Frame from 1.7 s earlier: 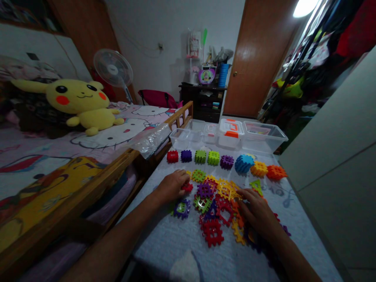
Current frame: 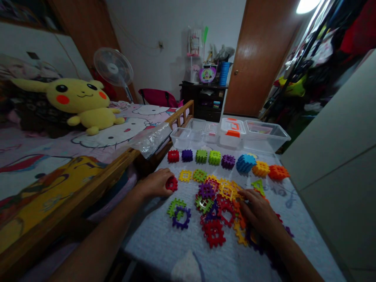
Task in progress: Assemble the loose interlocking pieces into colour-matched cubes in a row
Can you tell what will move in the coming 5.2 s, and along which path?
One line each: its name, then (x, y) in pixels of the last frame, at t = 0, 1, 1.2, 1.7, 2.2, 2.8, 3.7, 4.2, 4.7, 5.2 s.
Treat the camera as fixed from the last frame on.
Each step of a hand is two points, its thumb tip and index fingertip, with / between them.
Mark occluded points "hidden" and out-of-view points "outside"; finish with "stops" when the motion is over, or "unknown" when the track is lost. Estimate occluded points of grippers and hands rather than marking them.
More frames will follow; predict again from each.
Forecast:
red square piece: (172, 184) (174, 151) stops
green square window piece: (200, 176) (200, 176) (200, 176) (200, 176) (201, 177) (193, 179) (191, 174) (193, 177) (194, 178) (206, 186)
green square window piece: (204, 204) (204, 204) (204, 204) (204, 204) (204, 204) (204, 204) (204, 204) (203, 201) (221, 187) (223, 191)
purple square piece: (206, 190) (206, 190) (206, 190) (206, 190) (206, 190) (206, 190) (216, 188) (221, 188) stops
yellow square piece: (185, 175) (185, 175) (185, 175) (185, 175) hidden hidden (187, 183) (188, 182) (187, 180) (184, 175)
left hand: (171, 191)/(173, 183) (172, 156)/(173, 153) (172, 157)/(174, 153) (173, 158)/(175, 151) (196, 182)/(205, 173) (190, 185)/(196, 174) (191, 182)/(194, 168) (194, 185)/(195, 170) (194, 186)/(196, 172) (204, 197)/(207, 179)
right hand: (241, 201)/(236, 194) (242, 201)/(236, 193) (242, 200)/(237, 194) (242, 201)/(236, 194) (242, 201)/(236, 194) (242, 200)/(236, 195) (222, 194)/(218, 181) (210, 207)/(203, 204) (226, 192)/(223, 180) (229, 198)/(219, 182)

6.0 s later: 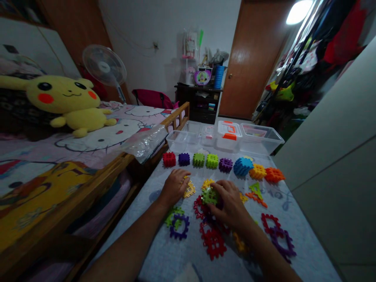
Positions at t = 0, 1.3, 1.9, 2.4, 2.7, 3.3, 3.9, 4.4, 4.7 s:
green square window piece: (210, 196) (220, 193) (208, 163) (198, 154) stops
green square window piece: (210, 197) (220, 195) (208, 165) (198, 157) (198, 157) hidden hidden hidden hidden
purple square piece: (222, 195) (222, 195) (222, 195) (222, 195) (222, 195) (226, 198) (224, 197) (228, 199) (229, 202)
left hand: (188, 178)/(191, 176) (187, 181)/(191, 178) (183, 179)/(189, 177) (184, 178)/(189, 178) (182, 177)/(187, 175) (190, 194)/(189, 176) (187, 193)/(185, 185) (182, 182)/(181, 180) (183, 184)/(181, 182)
right hand: (212, 203)/(210, 187) (221, 202)/(219, 183) (208, 171)/(208, 159) (198, 160)/(199, 151) (198, 162)/(199, 149) (231, 201)/(226, 190) (226, 203)/(221, 192) (231, 203)/(225, 189) (232, 210)/(227, 193)

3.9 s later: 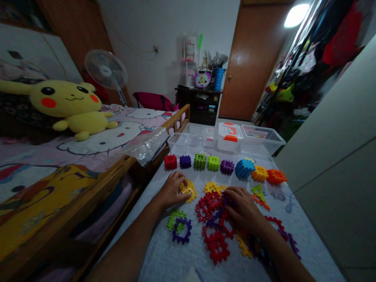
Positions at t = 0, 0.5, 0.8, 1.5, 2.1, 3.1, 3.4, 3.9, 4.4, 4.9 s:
purple square piece: (227, 200) (230, 202) (231, 205) (235, 198) (236, 195) (227, 164) stops
purple square window piece: hidden hidden hidden hidden hidden (289, 265) (289, 265) (288, 265) (266, 225) (251, 216)
purple square frame piece: (291, 245) (291, 245) (291, 245) (291, 245) (291, 245) (291, 245) (291, 245) (290, 245) (268, 224) (251, 217)
red square frame piece: (276, 227) (276, 227) (276, 227) (276, 227) (276, 227) (276, 227) (276, 227) (276, 227) (271, 219) (265, 218)
left hand: (189, 196)/(187, 188) (184, 185)/(183, 183) (185, 187)/(183, 185) (191, 184)/(188, 185) (189, 186)/(188, 185) stops
right hand: (229, 205)/(223, 195) (233, 205)/(227, 191) (235, 213)/(229, 196) (239, 202)/(236, 189) (237, 203)/(234, 190) (228, 168)/(229, 160) (253, 176)/(250, 168) (294, 269)/(281, 223) (269, 230)/(261, 217) (269, 265)/(248, 233)

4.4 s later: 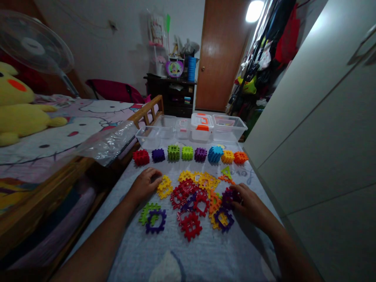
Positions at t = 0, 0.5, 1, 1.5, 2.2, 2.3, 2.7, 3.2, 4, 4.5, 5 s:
dark blue square piece with round hole: (156, 221) (156, 221) (156, 221) (156, 221) (156, 221) (156, 221) (155, 221) (177, 188) (165, 175) (176, 189) (157, 155)
dark blue square frame piece: (224, 219) (223, 218) (210, 200) (201, 196) (186, 202) (174, 210) (155, 219) (176, 186) (164, 173) (176, 188) (157, 153)
purple square window piece: (231, 197) (219, 193) stops
purple square frame piece: (231, 197) (219, 194) stops
left hand: (163, 178)/(162, 178) (162, 178)/(162, 178) (163, 178)/(162, 178) (161, 178)/(162, 178) (159, 176)/(161, 174) (158, 177)/(161, 175) (157, 177)/(160, 175) (175, 202)/(178, 179) (164, 187)/(169, 168) (177, 200)/(182, 179) (159, 164)/(160, 153)
right hand: (233, 201)/(227, 192) (232, 228)/(216, 208) (215, 199)/(209, 191) (205, 203)/(203, 188) (188, 211)/(187, 193) (175, 223)/(175, 205) (154, 235)/(158, 217) (178, 197)/(180, 178) (186, 185)/(185, 172) (179, 196)/(178, 179) (182, 190)/(184, 172)

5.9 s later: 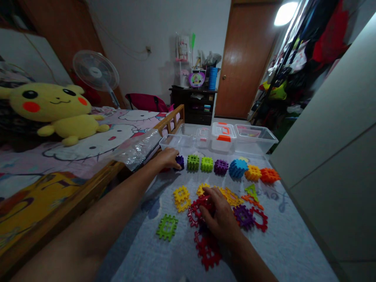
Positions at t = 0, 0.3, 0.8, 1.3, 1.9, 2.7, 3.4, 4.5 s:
purple square window piece: (243, 217) (243, 217) (243, 217) (241, 213) (237, 200) stops
purple square frame piece: (243, 219) (243, 219) (243, 219) (241, 214) (244, 211) hidden hidden (244, 214)
left hand: (180, 168)/(178, 157) (188, 171)/(189, 163) (183, 184)/(184, 182) (183, 186)/(183, 183) stops
right hand: (204, 207)/(202, 189) (207, 203)/(203, 189) (253, 231)/(236, 209) (242, 219)/(234, 210) (248, 200)/(247, 189) (243, 206)/(239, 207) (232, 214)/(226, 210) (243, 222)/(237, 205)

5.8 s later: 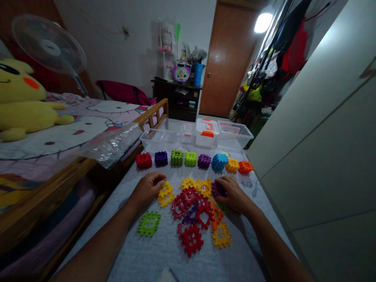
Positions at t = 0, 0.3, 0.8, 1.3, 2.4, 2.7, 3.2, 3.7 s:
purple square window piece: (218, 189) (218, 189) (204, 158) stops
purple square frame piece: (219, 189) (218, 188) (204, 157) stops
lime green triangle piece: (230, 182) (230, 182) (230, 182) (230, 182) (233, 181) (236, 181) (237, 183) (238, 185)
right hand: (218, 198)/(214, 182) (218, 197)/(214, 184) (206, 162)/(207, 153) (204, 164)/(204, 155) (237, 185)/(234, 184) (244, 183)/(240, 183) (228, 199)/(225, 192) (198, 206)/(187, 201)

